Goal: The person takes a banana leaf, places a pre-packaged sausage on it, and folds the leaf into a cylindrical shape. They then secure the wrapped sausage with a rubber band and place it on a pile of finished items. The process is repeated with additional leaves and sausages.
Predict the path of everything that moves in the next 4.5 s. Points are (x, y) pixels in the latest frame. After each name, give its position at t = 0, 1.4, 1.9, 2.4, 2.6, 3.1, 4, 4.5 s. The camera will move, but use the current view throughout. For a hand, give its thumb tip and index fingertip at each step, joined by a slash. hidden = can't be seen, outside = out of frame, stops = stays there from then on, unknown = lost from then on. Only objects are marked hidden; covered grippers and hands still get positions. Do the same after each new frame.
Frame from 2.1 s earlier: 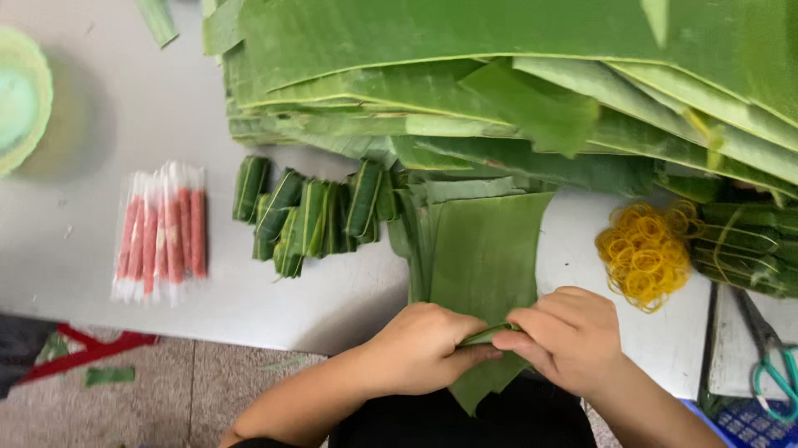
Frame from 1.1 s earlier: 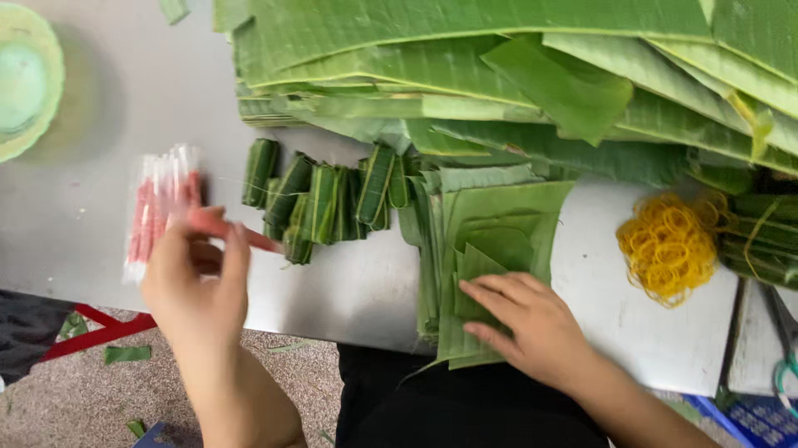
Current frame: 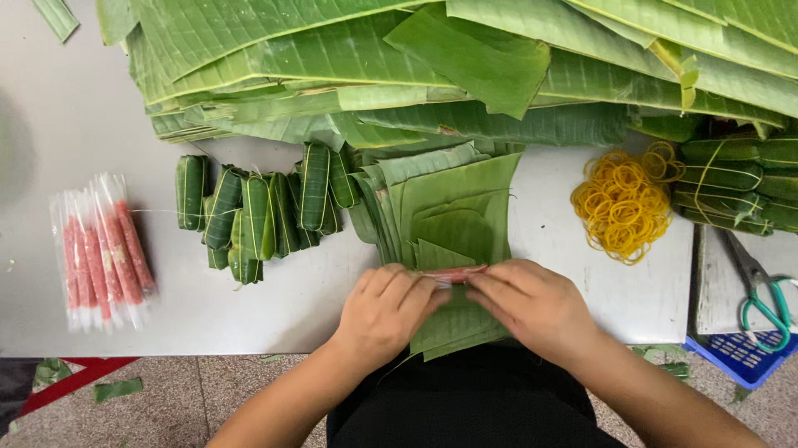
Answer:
small folded banana leaf pieces: (454, 246) (446, 280) (442, 262) (449, 268) hidden hidden hidden hidden
banana leaf wrapper: (456, 254) (456, 254) (459, 254) (453, 246) (450, 231) (455, 202) (457, 293) (455, 283)
left hand: (443, 295)/(433, 277) (444, 346)/(447, 314) (439, 263)/(433, 244) (445, 288)/(444, 267) (440, 268)/(439, 250) (445, 239)/(442, 209) (472, 319)/(469, 272) (475, 294)/(461, 215)
right hand: (474, 300)/(470, 276) (461, 296)/(456, 268) (465, 293)/(462, 267) (459, 287)/(457, 254) (455, 272)/(456, 251) (471, 238)/(463, 210) (485, 261)/(454, 224) (453, 332)/(442, 269)

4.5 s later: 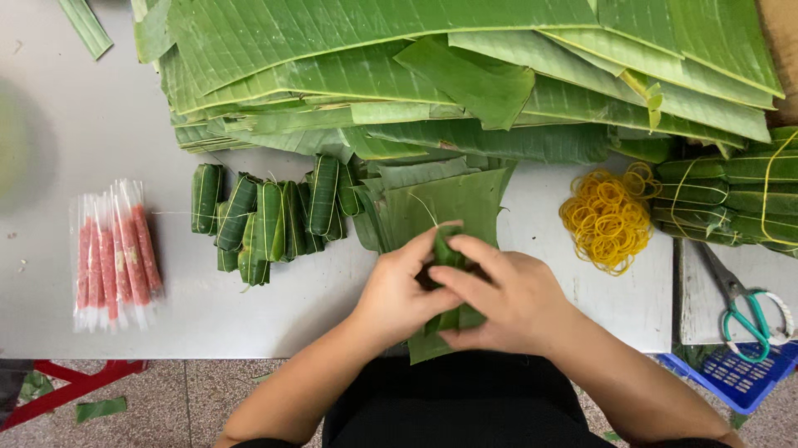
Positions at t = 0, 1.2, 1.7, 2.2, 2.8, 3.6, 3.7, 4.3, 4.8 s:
banana leaf wrapper: (449, 281) (466, 294) (492, 318) (464, 317) (436, 275) (456, 294) (433, 259) (409, 271) (447, 271)
yellow rubber band: hidden hidden hidden hidden (464, 245) (479, 259) (442, 271) (414, 283) (437, 274)
left hand: (467, 293)/(454, 220) (464, 347)/(472, 259) (481, 358)/(491, 270) (470, 368)/(455, 263) (434, 334)/(439, 222) (451, 342)/(443, 240) (450, 315)/(420, 207) (443, 304)/(369, 218) (465, 309)/(426, 221)
right hand: (447, 330)/(437, 269) (471, 342)/(468, 294) (495, 277)/(489, 281) (581, 194)/(588, 188) (461, 280)/(464, 278) (534, 262)/(517, 286) (479, 337)/(474, 327) (551, 318)/(501, 297) (461, 328)/(443, 268)

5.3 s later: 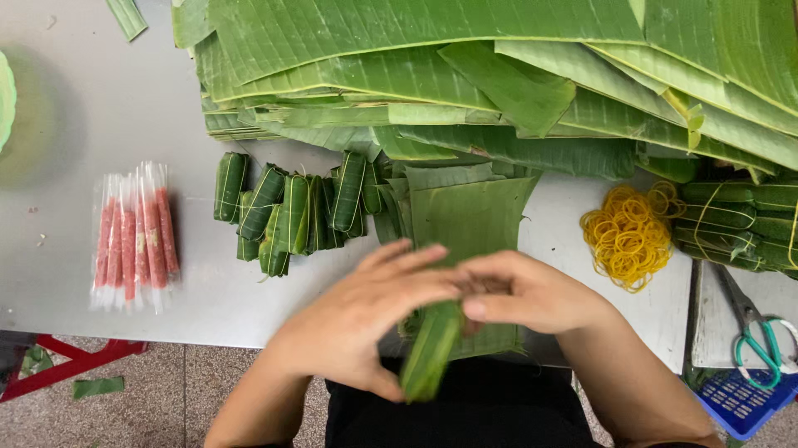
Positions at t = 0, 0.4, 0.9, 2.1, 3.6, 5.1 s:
banana leaf wrapper: (433, 346) (316, 216) hidden hidden hidden hidden
bunch of leaf-wrapped rolls: (305, 212) (305, 212) (313, 212) (440, 217) (455, 266) (273, 365)
leaf-wrapped roll: hidden hidden (238, 228) (255, 238) stops
left hand: (407, 390)/(449, 280) (323, 266)/(291, 173) (330, 213)/(261, 190) (463, 278)/(446, 158) (454, 310)/(430, 207) (332, 370)/(222, 367)
right hand: (474, 307)/(444, 291) (379, 214)/(371, 173) (331, 201)/(359, 146) (428, 272)/(478, 152) (460, 316)/(461, 205) (673, 228)/(680, 220)

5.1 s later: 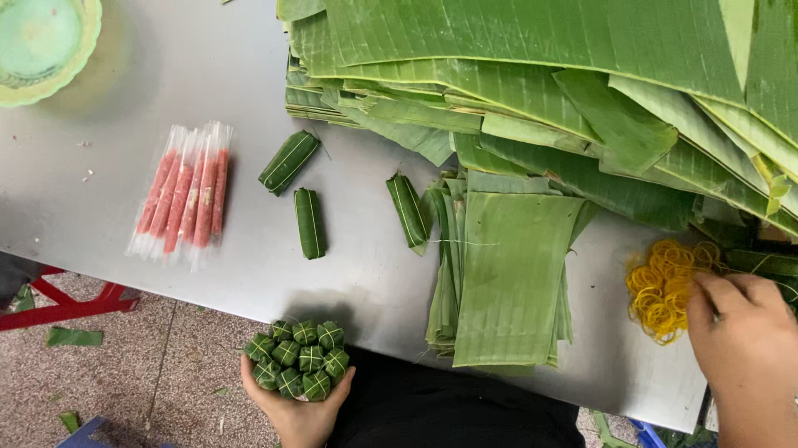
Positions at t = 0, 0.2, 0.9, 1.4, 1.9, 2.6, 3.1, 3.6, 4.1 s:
bunch of leaf-wrapped rolls: (297, 360) (297, 362) (299, 391) (310, 354) (311, 350) (295, 373) (302, 371) (312, 379) (508, 307)
yellow rubber band: hidden (709, 276) hidden hidden hidden (266, 370) (352, 369) (322, 350) (519, 265)
left hand: (349, 375)/(247, 353) (348, 377)/(243, 359) (352, 389)/(246, 361) (341, 384)/(268, 349) (328, 377)/(301, 350) (354, 382)/(256, 359) (350, 379)/(256, 376) (367, 404)/(288, 328) (501, 353)/(490, 255)
right hand: (702, 294)/(709, 288) (710, 283)/(718, 286) (253, 382)/(257, 371) (242, 406)/(244, 390) (235, 401)/(233, 389) (285, 365)/(296, 361) (340, 333)/(326, 339) (393, 376)/(348, 330) (562, 290)/(541, 252)

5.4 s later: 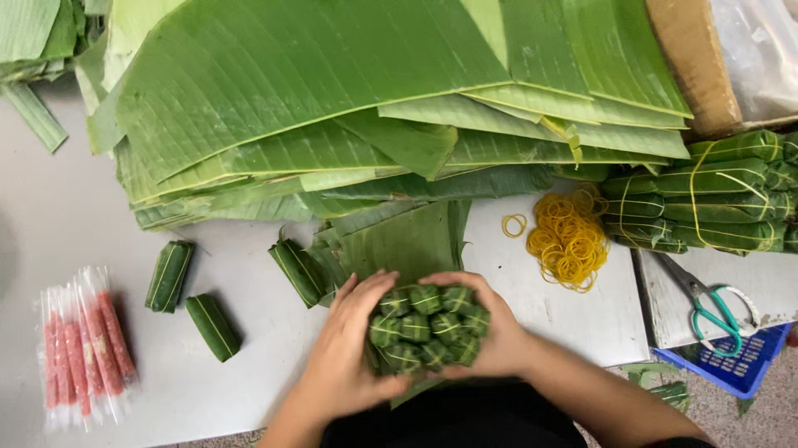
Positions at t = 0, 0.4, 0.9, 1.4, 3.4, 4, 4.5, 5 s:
bunch of leaf-wrapped rolls: (426, 327) (774, 232) outside (685, 210) stops
yellow rubber band: (424, 289) (779, 240) outside hidden hidden hidden hidden hidden
large banana leaf: (318, 62) (318, 62) (318, 62) (318, 62) hidden (418, 167) (435, 167) (570, 125)
left hand: (410, 374)/(387, 282) (426, 381)/(426, 310) (397, 391)/(419, 334) (406, 392)/(427, 339) (322, 332)/(329, 248) (340, 329)/(341, 277) (345, 325)/(346, 284) (220, 281)/(222, 286)
right hand: (432, 367)/(428, 285) (737, 271)/(787, 268) outside/(794, 192) (758, 231)/(758, 218) unknown

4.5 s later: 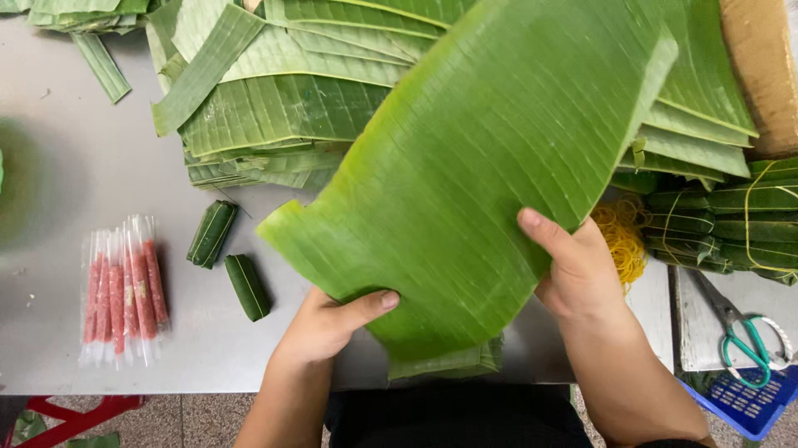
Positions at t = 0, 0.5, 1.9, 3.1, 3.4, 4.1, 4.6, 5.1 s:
leaf-wrapped roll: (248, 286) (248, 286) (248, 286) (248, 286) (248, 286) (246, 280) (308, 251) (287, 236)
leaf-wrapped roll: (330, 235) (330, 235) (330, 235) (330, 235) (330, 235) (330, 235) (330, 235) (312, 224)
large banana leaf: (486, 162) (631, 135) (547, 66) stops
torn banana leaf piece: hidden (269, 252) (301, 316) (465, 267) (435, 271) stops
small banana leaf scrap: hidden hidden hidden (414, 208) (436, 200) (303, 363) outside hidden
left hand: (384, 300)/(387, 262) (279, 237)/(282, 242) (324, 345)/(340, 320) (414, 243)/(410, 201) (402, 235)/(399, 226) (277, 289)/(229, 274) (307, 396)/(281, 404) (311, 244)/(291, 203)
right hand: (533, 213)/(531, 174) (665, 180)/(669, 138) (467, 176)/(411, 175) (489, 317)/(477, 294) (441, 328)/(415, 302) (440, 337)/(414, 307) stops

